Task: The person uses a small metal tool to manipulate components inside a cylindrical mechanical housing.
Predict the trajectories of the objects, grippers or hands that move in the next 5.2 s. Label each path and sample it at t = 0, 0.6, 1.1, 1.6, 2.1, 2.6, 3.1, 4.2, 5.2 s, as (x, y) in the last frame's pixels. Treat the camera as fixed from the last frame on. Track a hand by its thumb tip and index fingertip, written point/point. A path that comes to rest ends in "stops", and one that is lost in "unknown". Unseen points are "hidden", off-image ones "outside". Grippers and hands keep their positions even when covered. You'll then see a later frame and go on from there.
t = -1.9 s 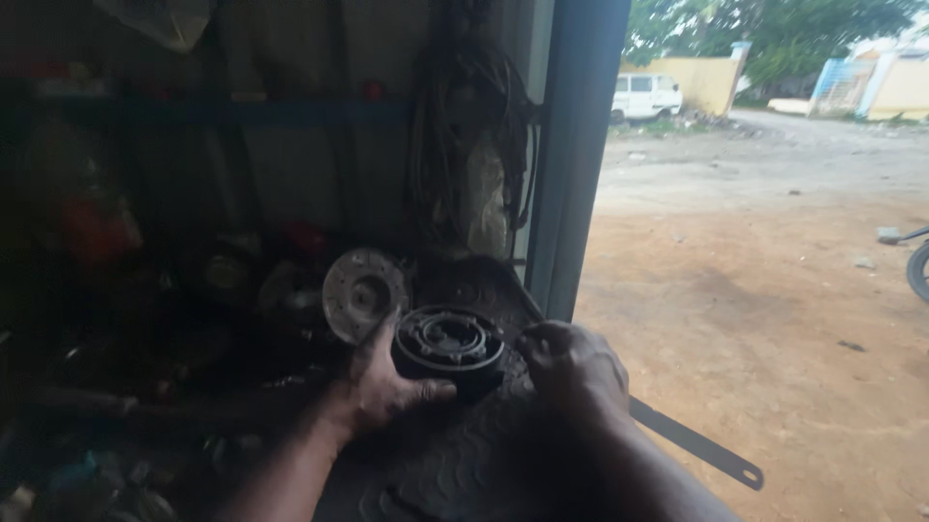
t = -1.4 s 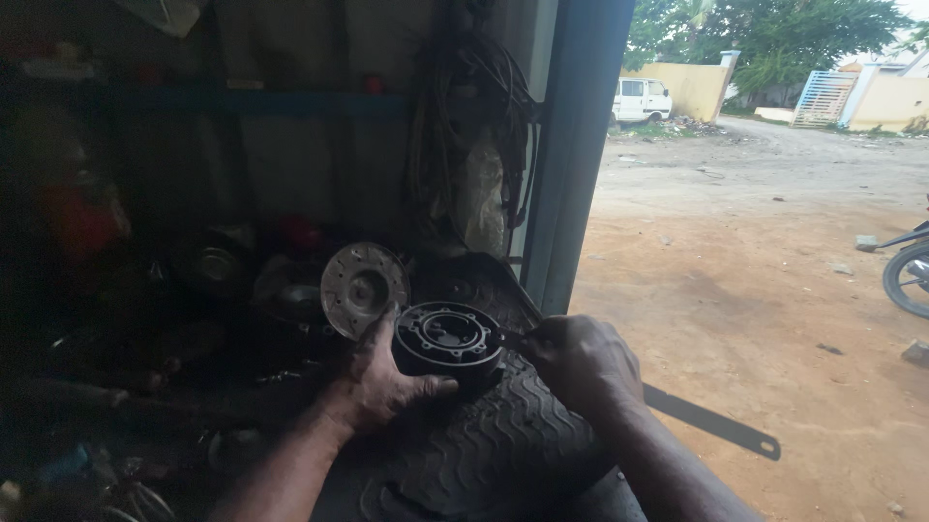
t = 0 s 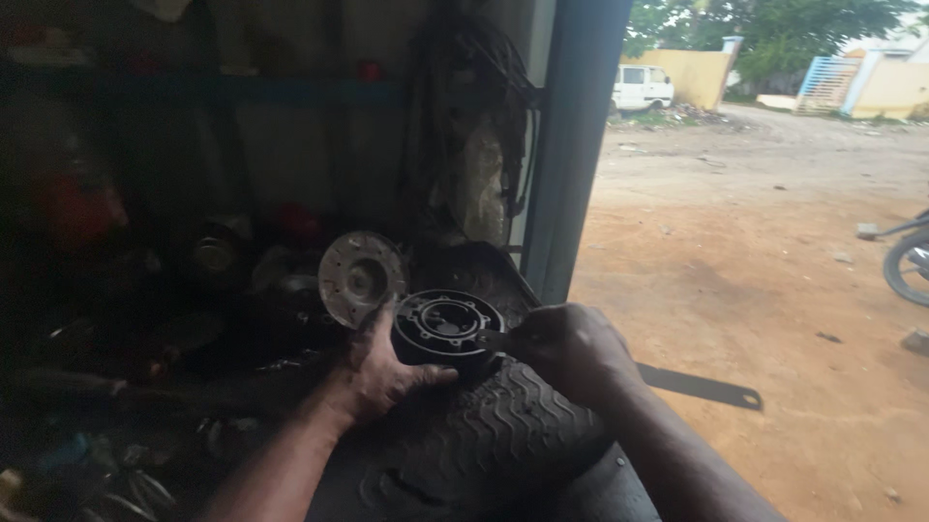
flat metal hacksaw blade: (639, 374) (617, 372) (632, 379) (637, 380) (632, 365) (650, 382) (647, 379) (624, 349) (543, 335)
left hand: (451, 378)/(389, 286) (457, 378)/(392, 283) (462, 374)/(385, 290) (443, 377)/(393, 297) (486, 370)/(443, 284) (458, 390)/(455, 336) (459, 401)/(452, 342) (471, 366)/(415, 284) (458, 368)/(382, 276)
right hand: (495, 346)/(513, 346) (480, 347)/(490, 343) (493, 339)/(504, 333) (506, 339)/(518, 336) (506, 342)/(510, 337) (523, 339)/(514, 330) (503, 355)/(510, 347) (494, 305)/(498, 304) (437, 285)/(435, 282)

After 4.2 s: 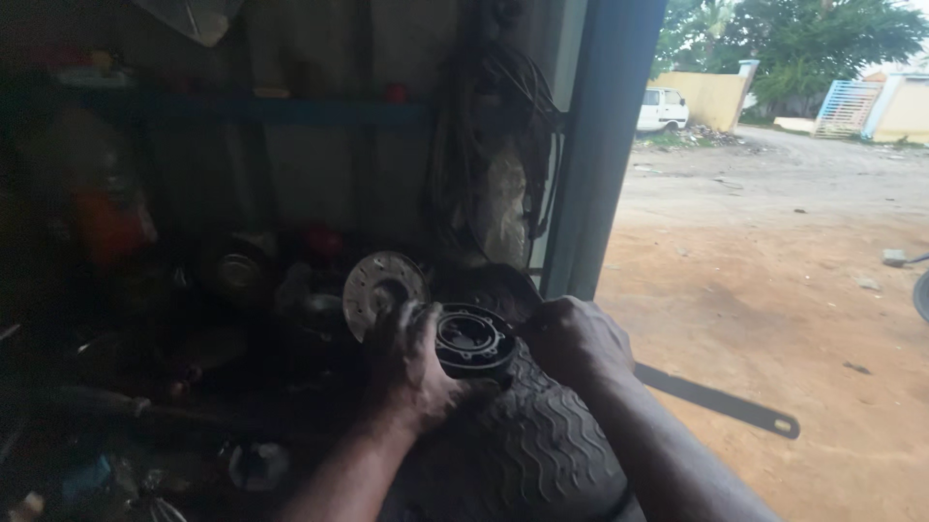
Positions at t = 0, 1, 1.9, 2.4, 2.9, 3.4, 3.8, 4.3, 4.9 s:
flat metal hacksaw blade: (653, 378) (567, 359) (543, 336) (565, 367) (535, 329) (568, 346) (555, 344) (562, 342) (528, 328)
black cylindrical housing: (467, 345) (450, 346) (439, 347) (439, 345) (441, 350) (448, 343) (451, 349) (452, 345) (444, 342)
left hand: (494, 389)/(439, 303) (481, 390)/(406, 294) (459, 390)/(386, 294) (456, 387)/(371, 294) (460, 400)/(383, 303) (467, 387)/(422, 302) (467, 397)/(389, 299) (462, 391)/(382, 295) (460, 392)/(391, 293)
right hand: (518, 327)/(522, 326) (460, 304)/(458, 301) (443, 312)/(443, 305) (457, 368)/(442, 358) (442, 315)/(442, 303) (457, 354)/(446, 316) (450, 335)/(448, 324) (474, 374)/(452, 361) (432, 338)/(427, 325)

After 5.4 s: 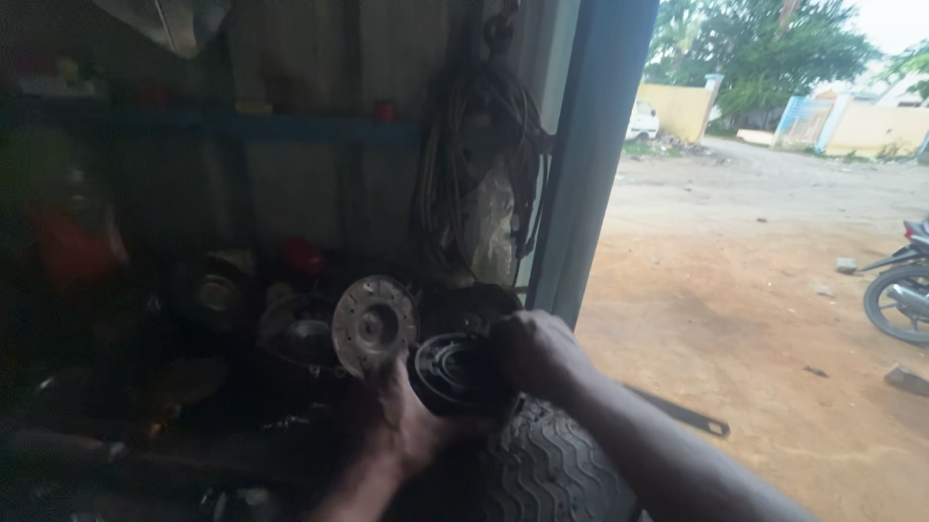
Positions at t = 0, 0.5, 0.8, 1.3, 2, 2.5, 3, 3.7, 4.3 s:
flat metal hacksaw blade: (621, 387) (593, 374) (639, 401) (619, 401) (595, 373) (642, 414) (597, 360) (606, 356) (588, 376)
black cylindrical housing: (460, 377) (487, 376) (498, 376) (497, 379) (492, 382) (510, 379) (491, 391) (492, 387) (501, 393)
left hand: (492, 428)/(446, 349) (503, 428)/(432, 350) (504, 425)/(472, 355) (511, 414)/(490, 350) (508, 417)/(479, 359) (523, 418)/(487, 369) (504, 420)/(472, 370) (499, 416)/(484, 375) (505, 420)/(472, 359)
right hand: (501, 351)/(502, 354) (529, 342)/(535, 328) (532, 350)/(532, 344) (502, 354)/(497, 345) (489, 356)/(492, 340) (532, 403)/(516, 385) (501, 365)/(481, 346) (493, 336)/(495, 328) (488, 343)/(481, 341)

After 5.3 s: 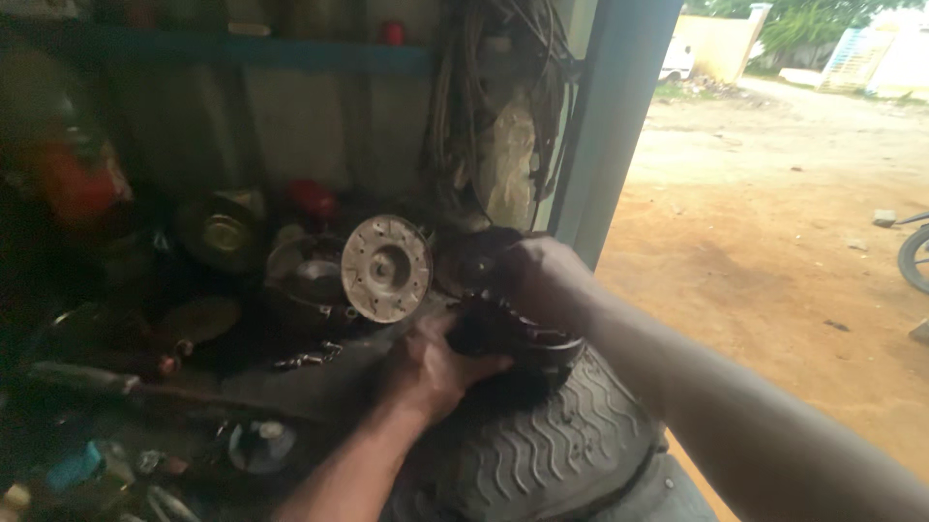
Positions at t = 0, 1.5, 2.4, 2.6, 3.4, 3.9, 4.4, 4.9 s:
flat metal hacksaw blade: (588, 290) (688, 365) (655, 340) (661, 341) (620, 332) (643, 342) (630, 326) (708, 371)
black cylindrical housing: (511, 341) (514, 323) (516, 325) (512, 325) (503, 324) (506, 322) (505, 326) (512, 328)
right hand: (500, 277)/(505, 278) (561, 344)/(544, 336) (589, 341)/(565, 337) (576, 334)/(551, 325) (508, 355)/(497, 325) (515, 347)/(496, 331) (526, 317)/(518, 300) (564, 333)/(544, 311)

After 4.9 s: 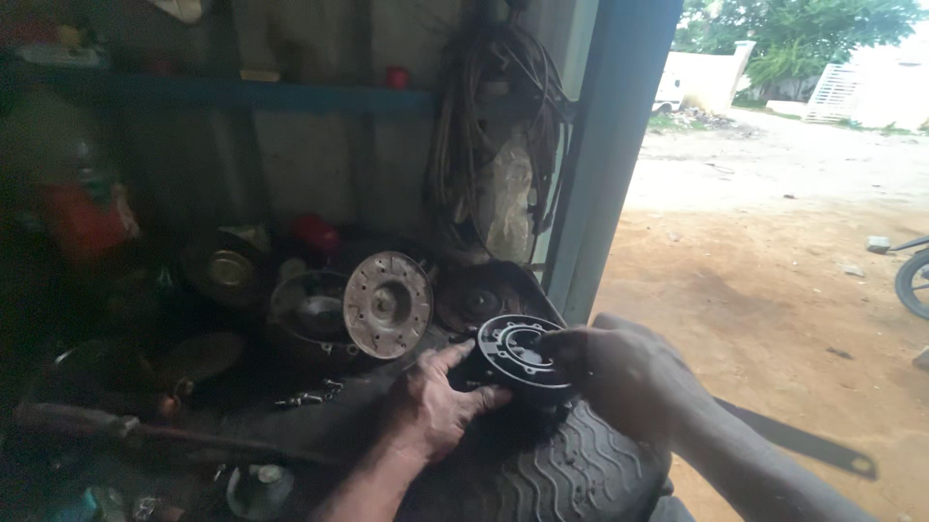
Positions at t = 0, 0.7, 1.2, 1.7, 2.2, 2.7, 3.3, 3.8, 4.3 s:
flat metal hacksaw blade: (711, 406) (681, 377) (656, 381) (699, 423) (670, 392) (670, 394) (683, 395) (682, 393) (660, 379)
left hand: (512, 394)/(481, 339) (511, 402)/(494, 352) (508, 400)/(476, 340) (511, 394)/(478, 342) (510, 398)/(482, 337) (510, 398)/(499, 355) (510, 395)/(491, 346) (508, 395)/(478, 336) (507, 396)/(486, 346)
right hand: (567, 366)/(547, 343) (514, 362)/(515, 358) (493, 357)/(488, 353) (535, 382)/(530, 367) (504, 365)/(495, 361) (506, 355)/(496, 353) (525, 360)/(528, 366) (523, 374)/(519, 375) (504, 361)/(496, 359)

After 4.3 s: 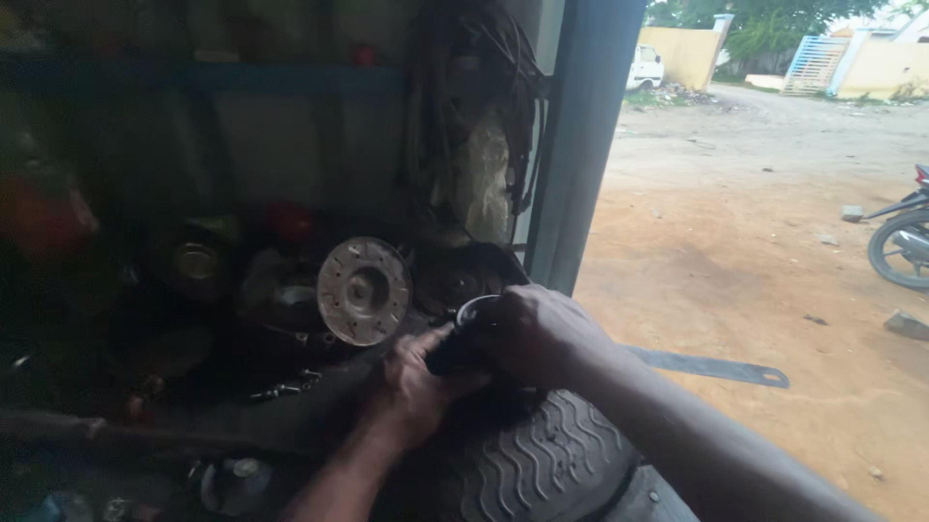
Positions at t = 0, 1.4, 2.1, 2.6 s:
flat metal hacksaw blade: (636, 357) (662, 369) (618, 355) (673, 360)
right hand: (481, 345)/(474, 343) (493, 334)/(508, 345) (491, 316)/(489, 300) (539, 315)/(540, 320)

